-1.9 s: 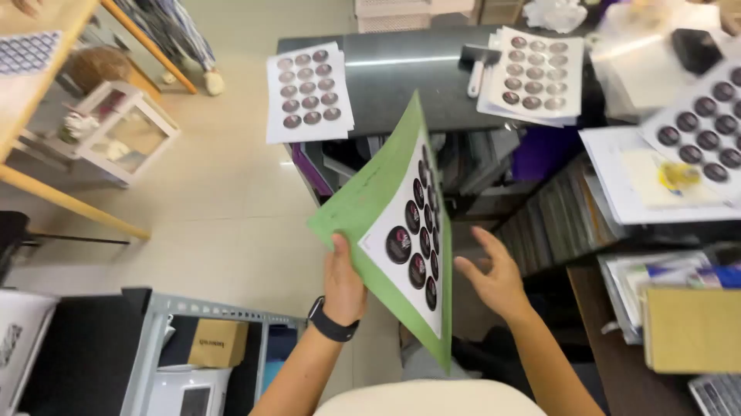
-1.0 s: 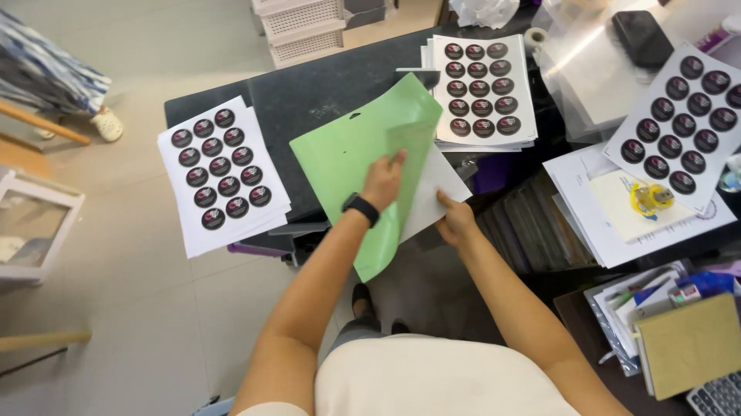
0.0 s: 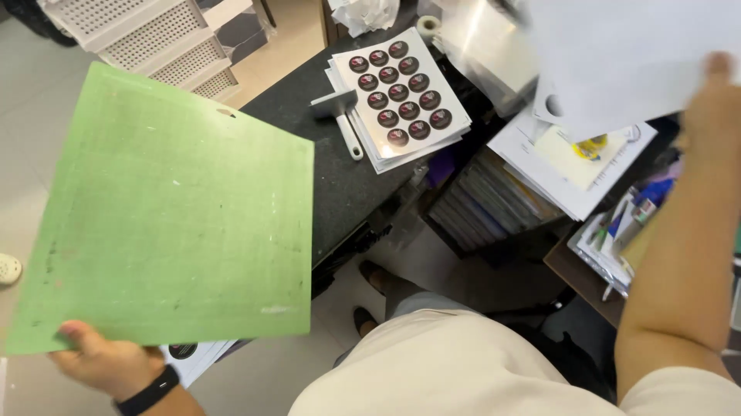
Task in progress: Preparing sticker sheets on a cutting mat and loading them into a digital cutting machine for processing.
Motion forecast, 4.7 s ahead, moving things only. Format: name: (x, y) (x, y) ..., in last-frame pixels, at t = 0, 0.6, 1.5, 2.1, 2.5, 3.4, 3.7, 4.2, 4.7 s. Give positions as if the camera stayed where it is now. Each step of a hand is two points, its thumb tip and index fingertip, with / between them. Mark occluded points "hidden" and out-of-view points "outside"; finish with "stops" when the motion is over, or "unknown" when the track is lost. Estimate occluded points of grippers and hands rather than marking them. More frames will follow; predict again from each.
green cutting mat: (179, 214) (265, 189) (249, 179) stops
white sheet of round black stickers: (637, 52) (551, 90) hidden hidden hidden hidden hidden hidden hidden
white sheet of round black stickers: (399, 92) (399, 92) (405, 88) (417, 79) (410, 37) (252, 180) (260, 178) stops
left hand: (62, 323)/(46, 311) (260, 271)/(231, 277) (230, 290)/(191, 289) (287, 258)/(245, 242) (320, 242)/(288, 219) (264, 241)/(258, 235) (273, 250)/(260, 234) stops
right hand: (723, 52)/(693, 86) (480, 96)/(472, 71) (453, 95)/(454, 77) (466, 61)/(470, 60) (466, 53)/(466, 48) (337, 192)/(334, 179) (342, 189)/(342, 181) stops

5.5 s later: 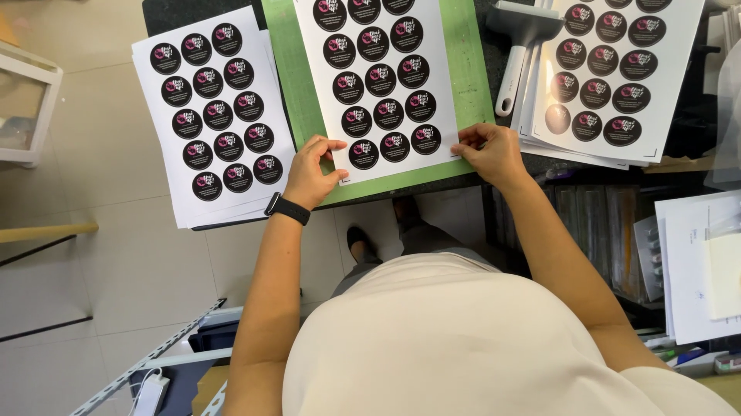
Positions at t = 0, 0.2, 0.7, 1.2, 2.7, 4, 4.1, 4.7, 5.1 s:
grey scraper with white handle: (522, 37) (522, 37) (522, 37) (522, 37) outside (469, 151) (476, 168) (340, 66) (352, 93)
left hand: (349, 175)/(345, 148) (349, 175)/(345, 148) (348, 174)/(345, 148) (347, 174)/(350, 153) (366, 185)/(361, 149) (365, 188)/(354, 152) (359, 185)/(357, 156) (339, 212)/(341, 198) (333, 213)/(338, 198)
right hand: (454, 149)/(459, 138) (453, 150)/(459, 139) (453, 149)/(459, 138) (457, 151)/(448, 134) (400, 14)/outside (473, 174)/(469, 138) (480, 193)/(474, 160) (344, 80)/(341, 60) (352, 129)/(344, 88)

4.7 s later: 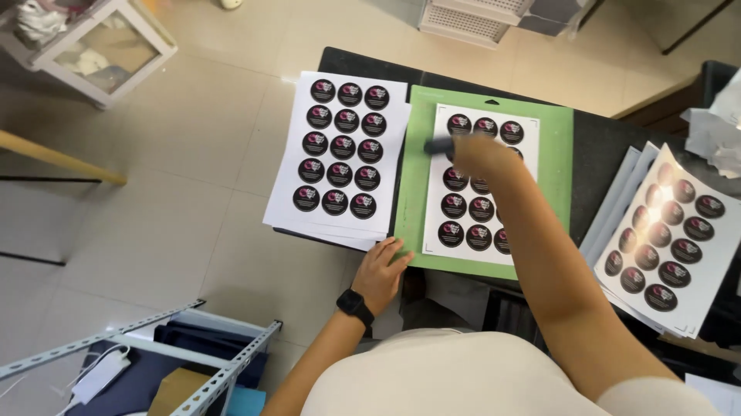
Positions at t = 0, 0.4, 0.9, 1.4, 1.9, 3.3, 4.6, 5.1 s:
grey scraper with white handle: (446, 147) (444, 172) (490, 266) (470, 98) (495, 264) (529, 239) (639, 173) (640, 177)
left hand: (403, 263)/(410, 251) (398, 261)/(409, 250) (395, 262)/(403, 252) (410, 263)/(403, 256) (412, 256)/(420, 240) (410, 258)/(419, 243) (426, 250)/(401, 218) (449, 219)/(429, 198)
right hand: (464, 162)/(461, 145) (449, 200)/(454, 166) (499, 289)/(493, 257) (484, 124)/(479, 107) (510, 291)/(503, 252) (531, 264)/(535, 232) (602, 210)/(626, 178) (543, 251)/(555, 230)

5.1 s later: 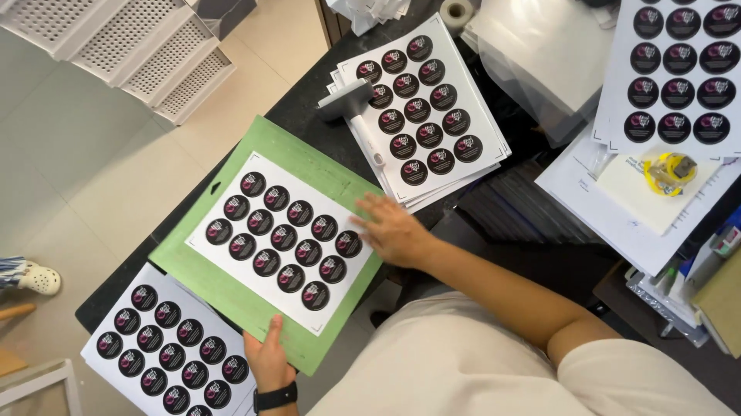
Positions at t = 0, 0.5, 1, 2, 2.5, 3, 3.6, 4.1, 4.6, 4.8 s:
green cutting mat: (278, 240) (275, 235) (269, 239) (265, 210) (412, 200) (608, 387) outside outside outside outside
white sheet of round black stickers: (282, 237) (274, 235) (271, 239) (269, 206) (397, 215) (635, 410) outside outside outside outside
left hand: (276, 316)/(255, 312) (260, 305)/(232, 318) (258, 311)/(229, 325) (241, 294)/(223, 285) (343, 276)/(333, 242) (585, 412)/(585, 368) outside outside outside outside
right hand: (366, 231)/(351, 211) (459, 147)/(484, 109) (466, 147)/(488, 108) (550, 268)/(554, 253) (566, 332)/(550, 299) outside outside outside outside outside

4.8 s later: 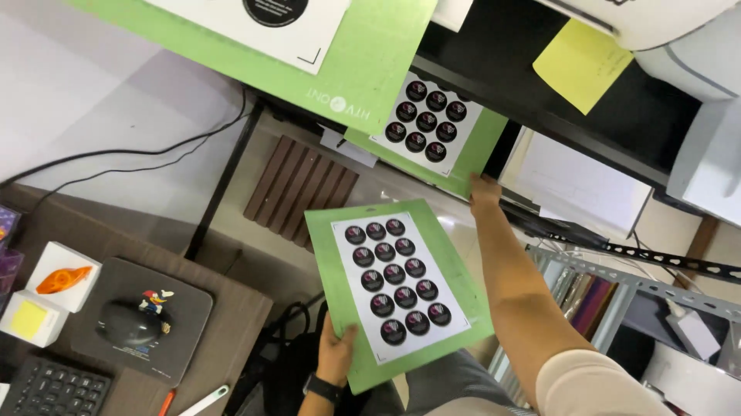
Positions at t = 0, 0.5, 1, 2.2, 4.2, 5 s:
green cutting mat: (397, 287) (347, 249) (358, 242) (424, 130) hidden hidden
green cutting mat with sticker sheet: (431, 125) (439, 227) (435, 246) (438, 134) hidden hidden
left hand: (354, 322)/(346, 303) (344, 268)/(339, 253) (374, 261)/(368, 234) outside outside outside
right hand: (474, 177)/(479, 176) (523, 272)/(518, 254) (488, 292)/(479, 287) (426, 254)/(427, 252) outside outside

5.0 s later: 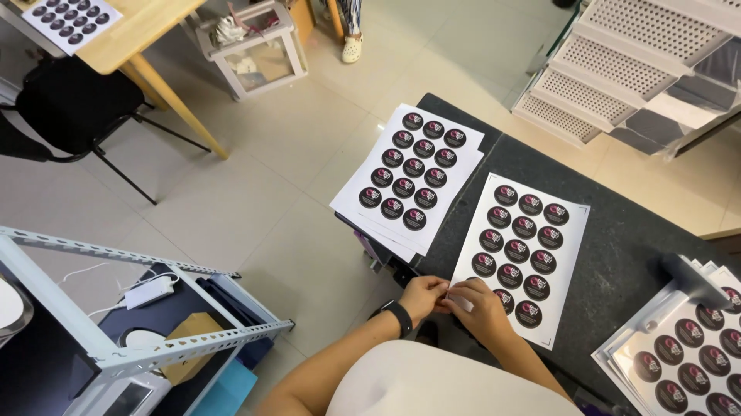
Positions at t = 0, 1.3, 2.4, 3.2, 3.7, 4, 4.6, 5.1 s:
white sheet of round black stickers: (521, 254) (521, 253) (517, 253) (518, 246) (509, 260) (504, 253) (471, 255) (460, 246)
white sticker waste film with round holes: hidden hidden hidden (479, 281) (534, 272) (573, 267) (588, 285) (592, 272)
left hand: (446, 283)/(453, 287) (450, 296)/(451, 286) (453, 296)/(450, 287) (447, 291)/(445, 289) (428, 270)/(436, 267) (421, 256)/(433, 246) (395, 230)/(413, 226) (379, 221)/(397, 217)
right hand: (448, 301)/(450, 293) (450, 301)/(453, 295) (456, 298)/(452, 294) (496, 284)/(498, 279) (578, 270)/(576, 267) (626, 275)/(620, 273) (670, 278)/(684, 284) (708, 278)/(713, 273)

